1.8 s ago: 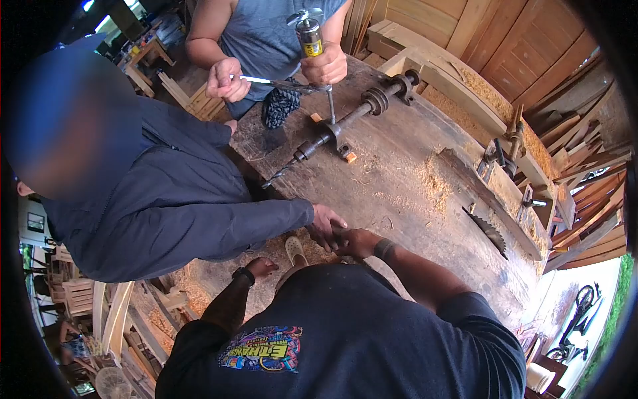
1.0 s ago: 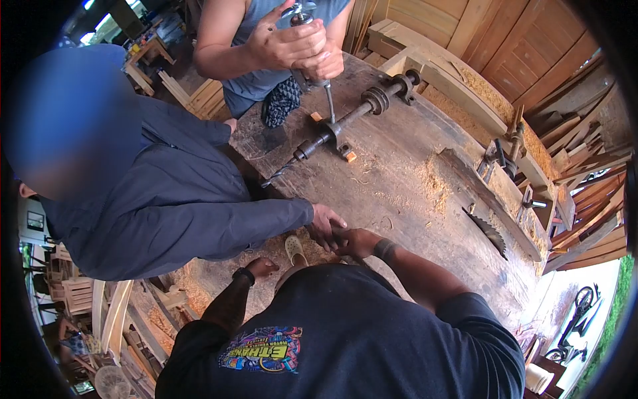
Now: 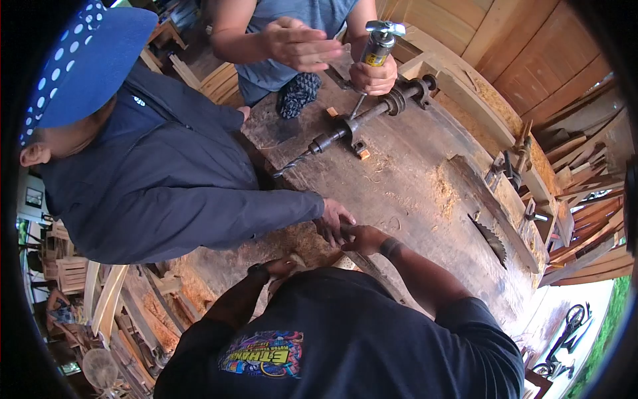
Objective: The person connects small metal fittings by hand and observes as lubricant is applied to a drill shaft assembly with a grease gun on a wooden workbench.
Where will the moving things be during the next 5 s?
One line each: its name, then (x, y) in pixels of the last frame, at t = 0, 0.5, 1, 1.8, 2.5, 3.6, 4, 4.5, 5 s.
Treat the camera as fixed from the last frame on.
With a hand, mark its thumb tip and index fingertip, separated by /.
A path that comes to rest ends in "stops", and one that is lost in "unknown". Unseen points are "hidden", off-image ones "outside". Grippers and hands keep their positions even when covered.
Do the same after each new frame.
left hand: (298, 264)/(296, 263) (274, 279)/(273, 280) (279, 308)/(276, 309) (290, 316)/(287, 318) (298, 326)/(293, 327) (299, 334)/(296, 335) (294, 324)/(289, 324) (293, 323)/(288, 323) (298, 319)/(292, 321)
right hand: (343, 249)/(344, 239) (360, 223)/(364, 219) (391, 110)/(398, 92) (387, 112)/(393, 94) (381, 105)/(390, 95) (375, 107)/(387, 92) stops

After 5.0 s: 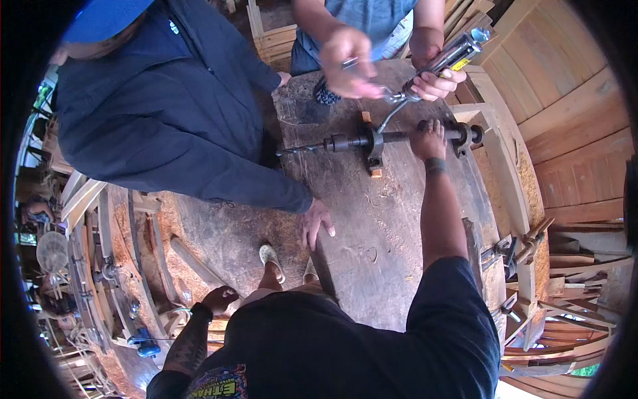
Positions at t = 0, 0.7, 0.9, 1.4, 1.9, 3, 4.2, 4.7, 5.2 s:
right hand: (408, 129)/(431, 119) (412, 128)/(421, 126) (409, 131)/(418, 123) (414, 122)/(423, 115) (415, 131)/(423, 121) (411, 129)/(422, 122) (412, 136)/(424, 121) stops

